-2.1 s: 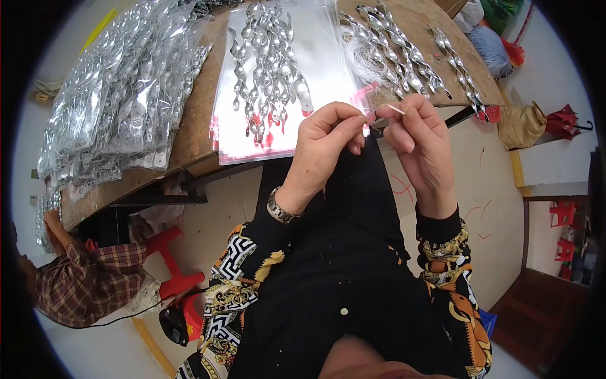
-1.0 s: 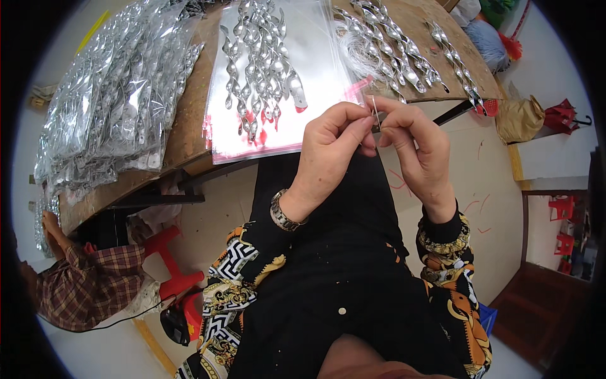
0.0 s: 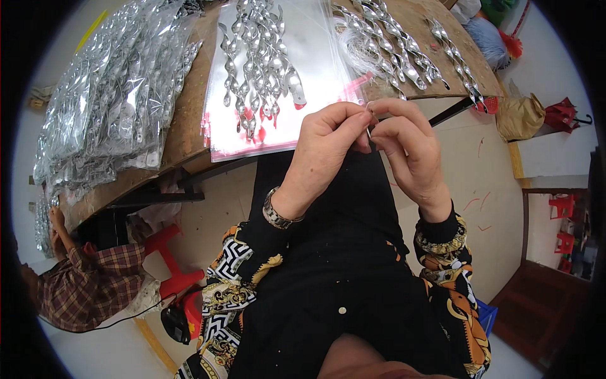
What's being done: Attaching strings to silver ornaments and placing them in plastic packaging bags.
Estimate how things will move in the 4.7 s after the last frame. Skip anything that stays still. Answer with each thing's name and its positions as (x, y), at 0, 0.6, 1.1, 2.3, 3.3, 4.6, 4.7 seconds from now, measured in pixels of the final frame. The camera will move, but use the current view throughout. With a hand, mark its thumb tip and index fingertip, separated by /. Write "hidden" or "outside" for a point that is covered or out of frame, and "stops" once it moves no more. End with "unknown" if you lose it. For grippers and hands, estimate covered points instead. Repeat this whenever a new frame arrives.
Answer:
thin white string: (368, 123) (379, 118) (382, 121) (378, 116) stops
left hand: (365, 114)/(375, 121) (371, 123)/(379, 127) (373, 127)/(382, 132) (372, 123)/(379, 128) stops
right hand: (380, 134)/(380, 136) (390, 115)/(385, 114) stops

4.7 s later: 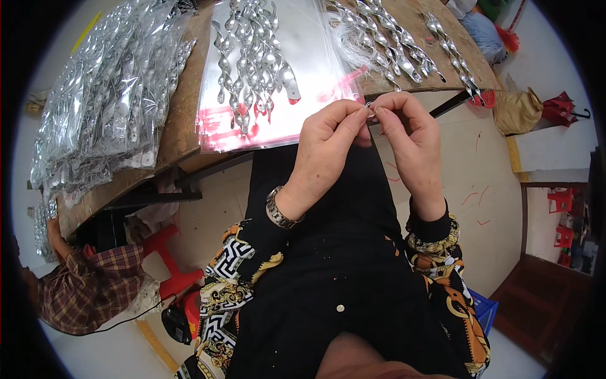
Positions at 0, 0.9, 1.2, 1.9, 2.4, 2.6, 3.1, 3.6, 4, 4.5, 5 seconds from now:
silver spiral ornament: hidden hidden hidden hidden hidden hidden hidden hidden hidden (353, 138) (372, 108)
thin white string: (370, 109) (389, 115) (395, 117) (403, 107) (389, 103) (381, 107) (401, 105) (384, 108) (399, 107) (386, 83) (369, 55)
left hand: (364, 114)/(372, 118) (369, 124)/(373, 131) (370, 129)/(373, 136) (382, 117)/(391, 119) (372, 112)/(381, 114) (371, 112)/(380, 114) (377, 128)/(386, 134) (369, 120)/(376, 127) (371, 133)/(378, 141) (334, 90)/(348, 90) (295, 25)/(316, 24)
right hand: (383, 111)/(378, 109) (424, 93)/(415, 86) (434, 92)/(430, 72) (431, 80)/(422, 63) (401, 102)/(395, 81) (397, 109)/(393, 94) (425, 76)/(425, 80) (401, 96)/(401, 99) (429, 83)/(429, 87) (387, 115)/(380, 110) (367, 157)/(365, 147)

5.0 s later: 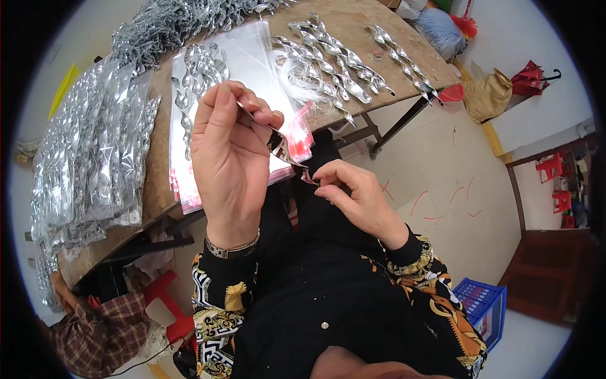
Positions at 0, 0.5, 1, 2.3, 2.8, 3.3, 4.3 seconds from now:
silver spiral ornament: (292, 161) (316, 157) (390, 102) (395, 54) (395, 60) stops
thin white string: (295, 100) (267, 78) hidden hidden hidden hidden hidden
silver spiral ornament: (349, 57) (349, 57) (349, 57) (349, 57) (347, 56) (307, 82) (252, 149)
left hand: (218, 96)/(236, 90) (263, 86)/(278, 73) (292, 103)/(307, 88) (339, 181)/(353, 173) (330, 178)/(344, 173) (273, 138)/(283, 117) (259, 138)/(271, 132)
right hand: (324, 190)/(321, 181) (334, 183)/(334, 175) (396, 131)/(396, 127) (380, 57)/(384, 55) (357, 66)/(367, 67) (350, 119)/(351, 125) (316, 91)/(323, 89)

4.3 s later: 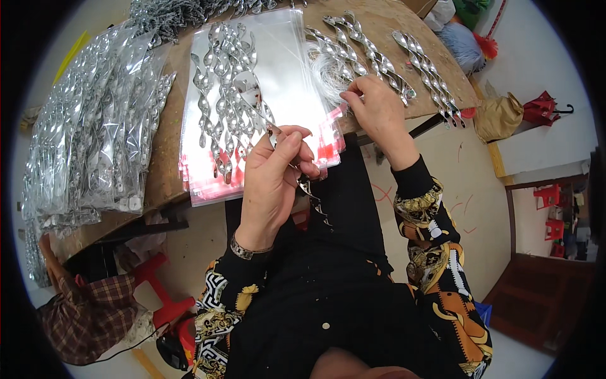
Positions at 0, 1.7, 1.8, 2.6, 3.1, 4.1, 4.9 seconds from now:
silver spiral ornament: (282, 147) (288, 146) (287, 147) (305, 142) (310, 146) (304, 159) (323, 153)
thin white string: hidden (343, 104) (343, 104) (360, 111) (349, 145) (338, 165) (361, 167)
left hand: (292, 136)/(305, 131) (298, 139)/(310, 135) (298, 140)/(310, 135) (318, 133)/(330, 131) (332, 133)/(339, 132) (331, 147)/(336, 145) (310, 131)/(341, 136)
right hand: (349, 93)/(355, 92) (351, 109)/(354, 105) (351, 109)/(354, 105) (377, 97)/(374, 100) (361, 149)/(359, 150) (346, 164)/(342, 158) (383, 147)/(380, 152)

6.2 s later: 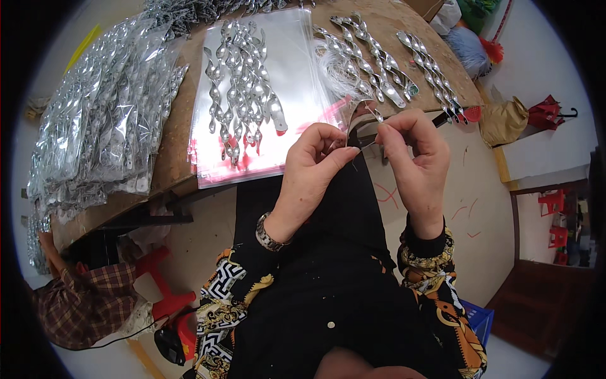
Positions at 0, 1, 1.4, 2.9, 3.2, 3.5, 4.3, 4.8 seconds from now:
silver spiral ornament: (347, 137) (360, 146) (360, 149) (298, 167) (293, 173) (297, 181) (297, 214) (299, 214)
thin white string: (367, 146) (378, 134) (367, 145) (323, 164) (320, 159) (336, 153) (337, 147) (343, 152)
left hand: (352, 152)/(345, 141) (366, 164)/(360, 149) (347, 151)/(355, 135) (232, 106)/(244, 100) (218, 101)/(235, 95) (275, 107)/(287, 107) (321, 123)/(326, 115) (332, 140)/(338, 138)
right hand: (385, 129)/(385, 131) (397, 130)/(397, 119) (382, 145)/(382, 143) (426, 200)/(426, 202) (421, 179)/(419, 173) (383, 145)/(377, 142) (344, 142)/(337, 127) (351, 138)/(346, 134)

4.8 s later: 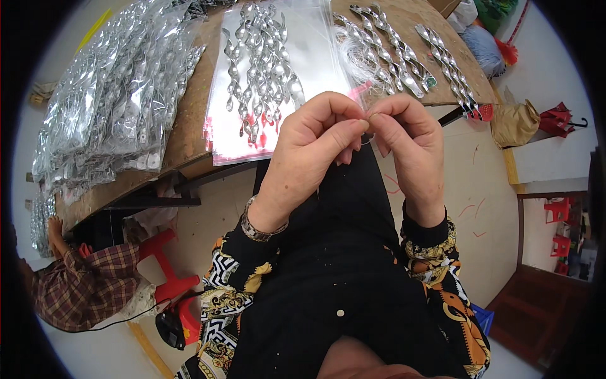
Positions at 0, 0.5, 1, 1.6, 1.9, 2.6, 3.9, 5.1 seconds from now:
silver spiral ornament: (319, 192) (319, 193) hidden hidden hidden hidden hidden (357, 131)
thin white string: (366, 133) (366, 118) (367, 119) (369, 122) (365, 121) (372, 114) (377, 123) (380, 112)
left hand: (357, 120)/(362, 119) (353, 116)/(360, 117) (353, 122)/(359, 122) (353, 127)/(357, 127) (353, 129)/(355, 127) (361, 119)/(372, 119) (367, 130)/(367, 125) (354, 119)/(359, 120)
right hand: (375, 119)/(370, 115) (376, 121)/(371, 103) (373, 124)/(370, 106) (373, 126)/(370, 112) (373, 125)/(369, 115) (382, 112)/(382, 109) (386, 107)/(383, 120) (398, 115)/(392, 120)

